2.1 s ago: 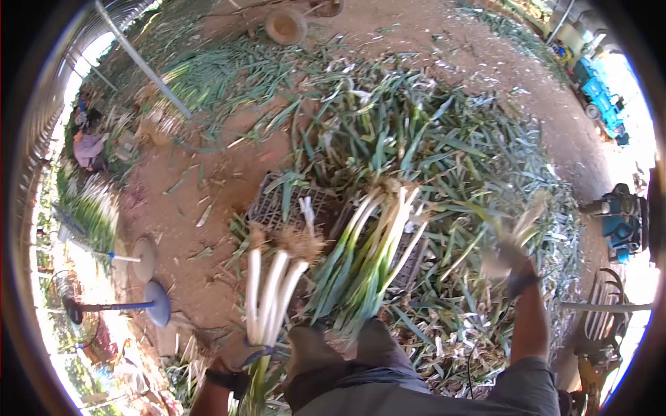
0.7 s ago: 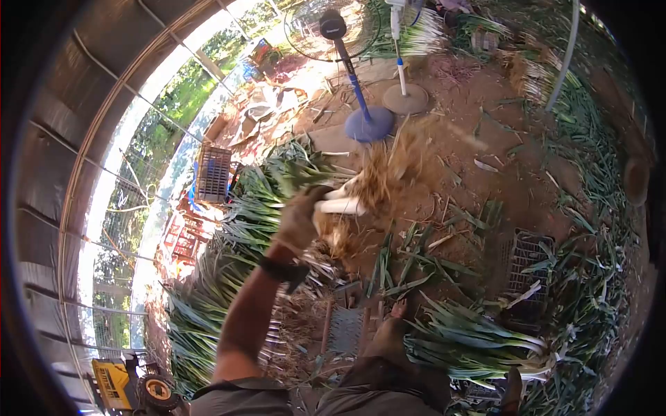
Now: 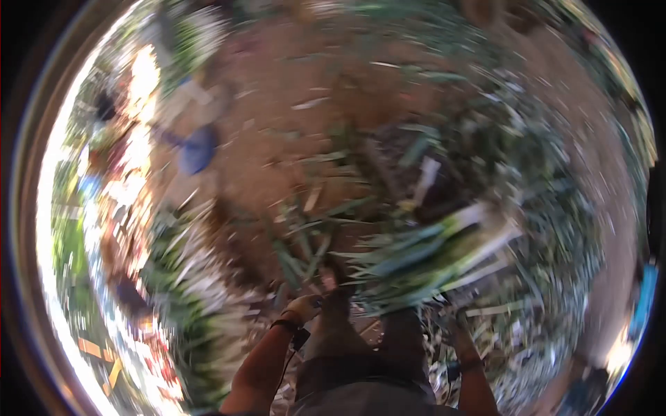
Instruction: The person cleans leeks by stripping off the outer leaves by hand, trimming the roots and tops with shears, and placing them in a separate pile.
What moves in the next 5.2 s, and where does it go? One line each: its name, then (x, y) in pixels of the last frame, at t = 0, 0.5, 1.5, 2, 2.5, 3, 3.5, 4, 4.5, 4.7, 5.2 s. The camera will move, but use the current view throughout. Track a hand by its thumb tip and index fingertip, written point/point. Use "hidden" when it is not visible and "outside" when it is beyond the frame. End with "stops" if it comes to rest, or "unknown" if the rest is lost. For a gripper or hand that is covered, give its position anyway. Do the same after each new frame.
bunch of leeks: (442, 260) (442, 260) (452, 253) (462, 247) (459, 254) (449, 254) (362, 247) (222, 217) (166, 305) (175, 339) hidden
left hand: (319, 309)/(320, 299) (438, 252)/(436, 239) (468, 263)/(471, 245) (490, 264)/(489, 245) (490, 291)/(490, 276) (471, 300)/(476, 272) (370, 269)/(381, 237) (230, 235)/(223, 202) (158, 326)/(152, 315) (165, 351)/(147, 338) (305, 321)/(303, 310)
right hand: (451, 320)/(448, 318) (452, 306)/(448, 303) (490, 257)/(483, 252) (535, 240)/(521, 228) (593, 260)/(587, 229) (592, 242)/(588, 232) (566, 323)/(563, 318) (482, 292)/(478, 287) (447, 286)/(446, 278) (448, 292)/(444, 290) (436, 317)/(434, 310)

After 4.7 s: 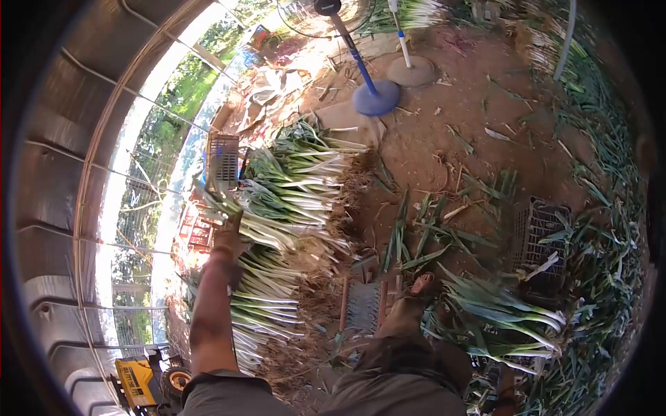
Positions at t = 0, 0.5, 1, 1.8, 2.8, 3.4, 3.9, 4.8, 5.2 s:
bunch of leeks: (499, 312) (499, 312) (499, 312) (515, 300) (523, 313) (506, 293) (490, 299) (277, 228) hidden
left hand: (256, 236)/(247, 212) (398, 303)/(402, 293) (517, 324)/(520, 316) (535, 319)/(543, 305) (537, 351)/(550, 333) (512, 337)/(527, 312) (497, 339)/(513, 315) (270, 226)/(285, 209) (387, 294)/(392, 287)
right hand: (503, 361)/(499, 357) (486, 372)/(485, 366) (489, 370)/(486, 366) (541, 334)/(536, 333) (593, 365)/(598, 350) (581, 397)/(576, 389) unknown

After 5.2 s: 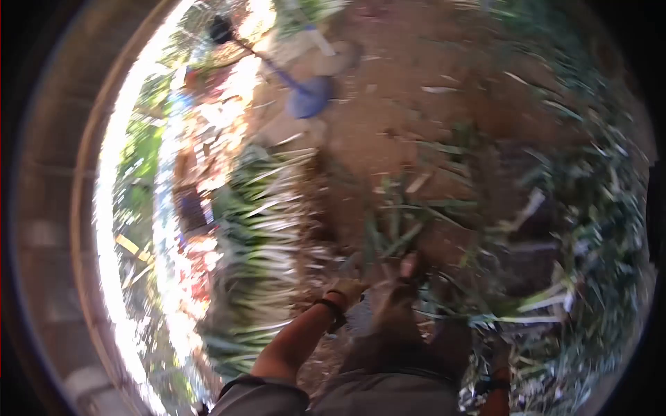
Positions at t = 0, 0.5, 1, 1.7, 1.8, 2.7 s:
bunch of leeks: (510, 310) (510, 310) (525, 302) (530, 298) (535, 296) (499, 275)
left hand: (359, 296)/(362, 286) (496, 301)/(494, 294) (527, 306)/(529, 294) (525, 311)/(530, 289) (529, 307)/(536, 286) (491, 309)/(490, 292)
right hand: (497, 331)/(490, 327) (519, 328)/(513, 328) (537, 307)/(528, 310) (548, 301)/(534, 296) (553, 300)/(540, 293) (611, 354)/(609, 354)

